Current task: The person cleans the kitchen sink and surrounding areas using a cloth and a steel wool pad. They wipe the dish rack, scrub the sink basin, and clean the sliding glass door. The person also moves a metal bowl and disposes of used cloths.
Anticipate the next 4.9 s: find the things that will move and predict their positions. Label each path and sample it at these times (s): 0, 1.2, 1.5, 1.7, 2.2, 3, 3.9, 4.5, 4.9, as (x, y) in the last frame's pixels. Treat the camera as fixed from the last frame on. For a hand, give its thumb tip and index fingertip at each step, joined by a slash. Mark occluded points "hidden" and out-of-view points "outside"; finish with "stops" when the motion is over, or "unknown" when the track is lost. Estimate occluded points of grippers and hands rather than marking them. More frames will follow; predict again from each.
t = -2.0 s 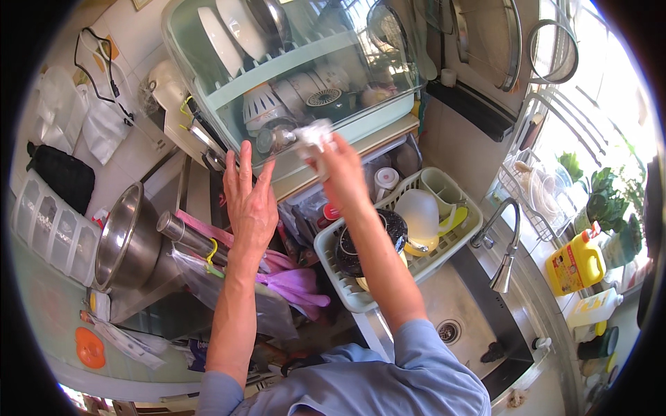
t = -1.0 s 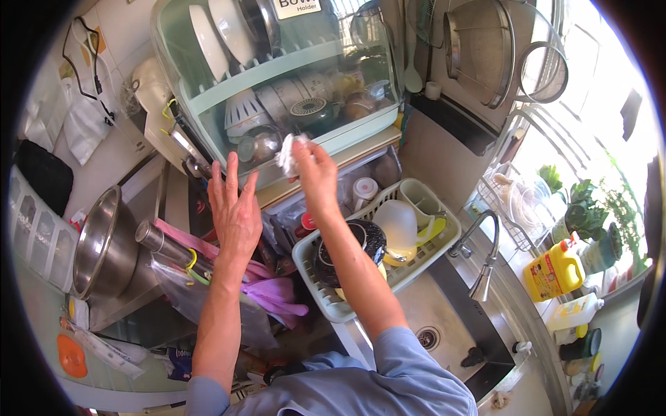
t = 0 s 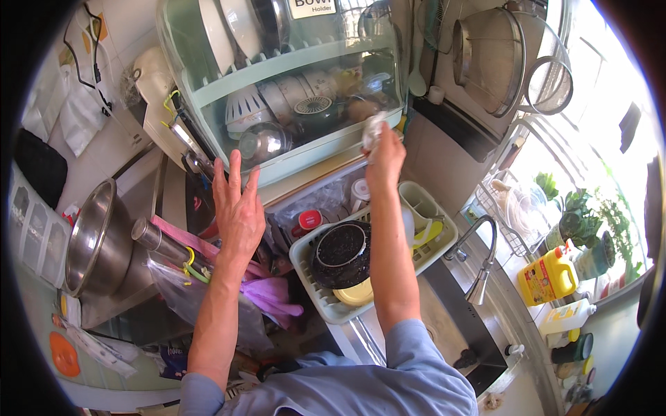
crumpled white wipe: (373, 132) (326, 147) (365, 143) (364, 145) (370, 129) (387, 136) (313, 160) (262, 148) (241, 145)
right hand: (381, 125)/(368, 127) (337, 147)/(333, 135) (377, 138)/(371, 129) (383, 140)/(376, 133) (360, 133)/(371, 122) (386, 136)/(391, 130) (319, 164)/(320, 160) (275, 154)/(277, 140) (250, 142)/(253, 131)

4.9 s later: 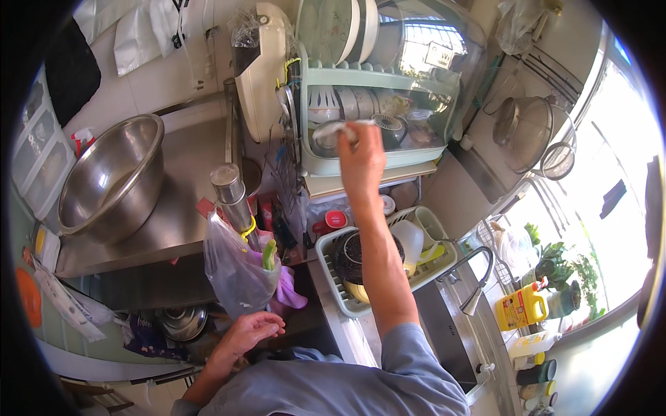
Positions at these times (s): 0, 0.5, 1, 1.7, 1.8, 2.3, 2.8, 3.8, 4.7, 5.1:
crumpled white wipe: (334, 132) (331, 129) (333, 188) (377, 161) (424, 160) (427, 153) (431, 162) (306, 173) (307, 162) (340, 186)
left hand: (277, 326)/(283, 322) (282, 324)/(287, 321) (269, 323)/(275, 320) (269, 325)/(274, 322) (268, 327)/(273, 324) (261, 325)/(265, 322) (260, 320)/(265, 318) (252, 322)/(257, 317) (241, 332)/(247, 329) (228, 336)/(235, 333)
right hand: (343, 132)/(351, 124) (330, 139)/(338, 127) (346, 187)/(352, 178) (382, 164)/(389, 157) (419, 159)/(425, 156) (428, 155)/(432, 150) (430, 164)/(434, 158) (313, 178)/(318, 169) (309, 170)/(313, 161) (348, 183)/(354, 174)

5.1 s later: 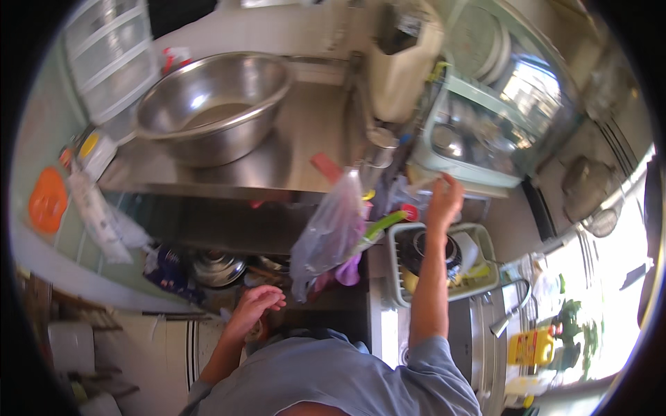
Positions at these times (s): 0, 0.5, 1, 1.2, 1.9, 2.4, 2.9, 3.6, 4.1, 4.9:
crumpled white wipe: (428, 182) (424, 258) (294, 313) (290, 322) (327, 384) (325, 389) (283, 415) (240, 368) (257, 392) (285, 390)
left hand: (277, 294)/(283, 293) (278, 301)/(284, 300) (301, 332)/(310, 330) (293, 337)/(299, 337) (238, 385)/(240, 384) (183, 360)/(184, 356) (170, 358)/(171, 356) (241, 360)/(249, 356) (260, 383)/(260, 378) (289, 381)/(288, 376)
right hand: (436, 181)/(443, 175) (441, 249)/(437, 241) (299, 327)/(300, 312) (288, 336)/(293, 320) (326, 382)/(326, 376) (325, 389)/(327, 383) (281, 412)/(286, 408) (303, 398)/(307, 390) (408, 389)/(415, 383) (380, 404)/(388, 398)

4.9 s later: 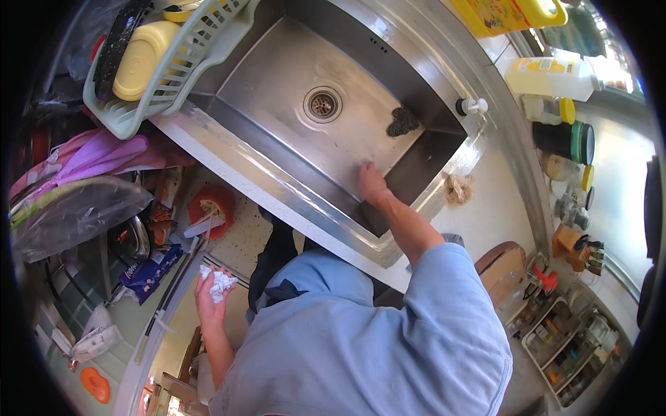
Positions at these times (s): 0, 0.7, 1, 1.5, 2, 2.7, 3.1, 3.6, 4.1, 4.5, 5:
crumpled white wipe: (220, 283) (221, 290) (219, 293) (221, 287) (219, 260) (213, 259) (212, 248) (215, 248) (211, 245) (213, 250) (214, 263)
dark steel wool pad: (402, 122) (402, 122) (396, 125) (303, 66) (285, 45) stops
small beige scrap: (356, 182) (345, 182) (346, 181) (346, 181) (345, 183) (367, 123) (355, 132) (339, 144) (354, 147) (308, 131) (247, 114)
left hand: (210, 274)/(212, 266) (212, 281)/(213, 274) (211, 283)/(211, 276) (212, 279)/(212, 272) (212, 250)/(216, 245) (207, 249)/(210, 244) (207, 238)/(210, 233) (209, 239)/(212, 235) (206, 236)/(209, 232) (208, 242)/(211, 237) (209, 255)/(211, 251)
right hand: (357, 184)/(363, 169) (360, 164)/(362, 157) (394, 126)/(400, 113) (299, 69)/(309, 57) (350, 181)/(350, 173) (377, 135)/(376, 133) (414, 175)/(415, 174) (355, 150)/(354, 149) (364, 159)/(364, 158) (322, 150)/(322, 151) (259, 119)/(258, 120)

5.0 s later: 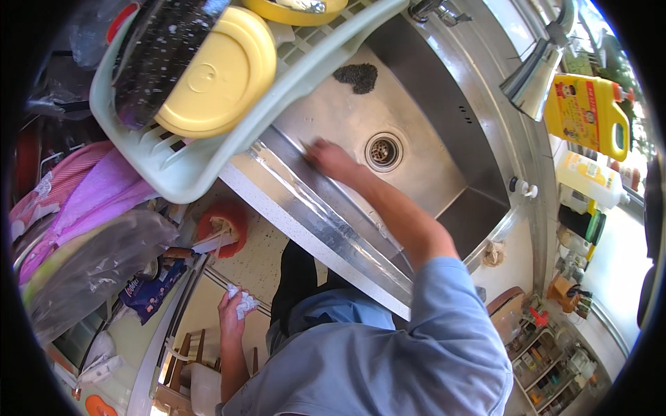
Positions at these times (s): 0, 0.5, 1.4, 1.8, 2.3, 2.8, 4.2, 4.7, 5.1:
crumpled white wipe: (243, 303) (239, 300) (238, 292) (239, 292) (238, 290) (238, 289) (242, 288) stops
small beige scrap: (307, 151) (329, 162) (357, 164) (391, 163) (401, 195) (417, 224) (366, 209) (369, 208) (375, 227)
left hand: (239, 294)/(240, 288) (234, 290)/(235, 284) (234, 283)/(235, 277) (235, 283)/(236, 276) (235, 281)/(236, 274) stops
right hand: (309, 152)/(306, 151) (331, 165)/(327, 161) (361, 174)/(358, 168) (387, 170)/(387, 169) (398, 199)/(397, 195) (417, 229)/(415, 227) (363, 206)/(366, 212) (365, 207)/(363, 209) (362, 217)/(361, 220)

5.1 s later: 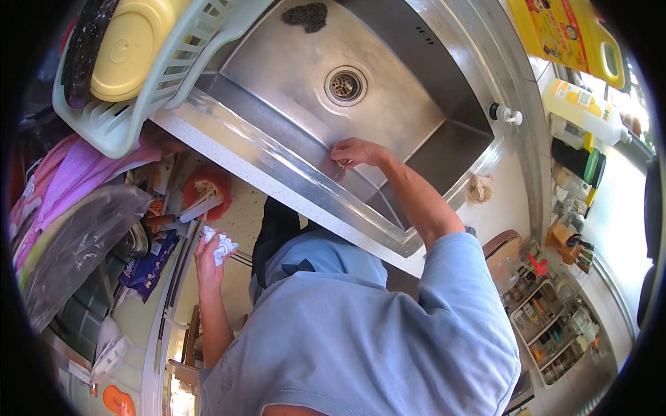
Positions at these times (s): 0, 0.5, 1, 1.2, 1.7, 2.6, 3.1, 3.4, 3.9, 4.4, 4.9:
crumpled white wipe: (222, 246) (228, 249) (237, 259) (238, 266) (244, 283) (291, 313) (307, 306) (306, 301) (303, 299) (302, 300) (269, 306)
small beige scrap: (341, 162) (354, 139) (332, 154) (351, 142) (390, 95) (205, 197) hidden hidden hidden hidden hidden
long white paper wrapper: (199, 209) (199, 209) (199, 209) (199, 209) (199, 209) (199, 209) (203, 195) (215, 184) stops
left hand: (215, 236)/(216, 229) (223, 240)/(223, 231) (230, 250)/(229, 241) (231, 259)/(230, 250) (239, 280)/(239, 272) (286, 313)/(287, 309) (302, 306)/(305, 303) (301, 301)/(304, 298) (298, 300)/(301, 297) (299, 300)/(299, 297) (264, 305)/(264, 301)
right hand: (331, 156)/(332, 159) (351, 143)/(349, 142) (335, 156)/(330, 154) (357, 141)/(347, 138) (399, 99)/(388, 88) (205, 204)/(202, 194) (209, 199)/(211, 191) (219, 181)/(218, 174) (220, 202)/(214, 200) (213, 206)/(209, 201) (207, 222)/(201, 215)

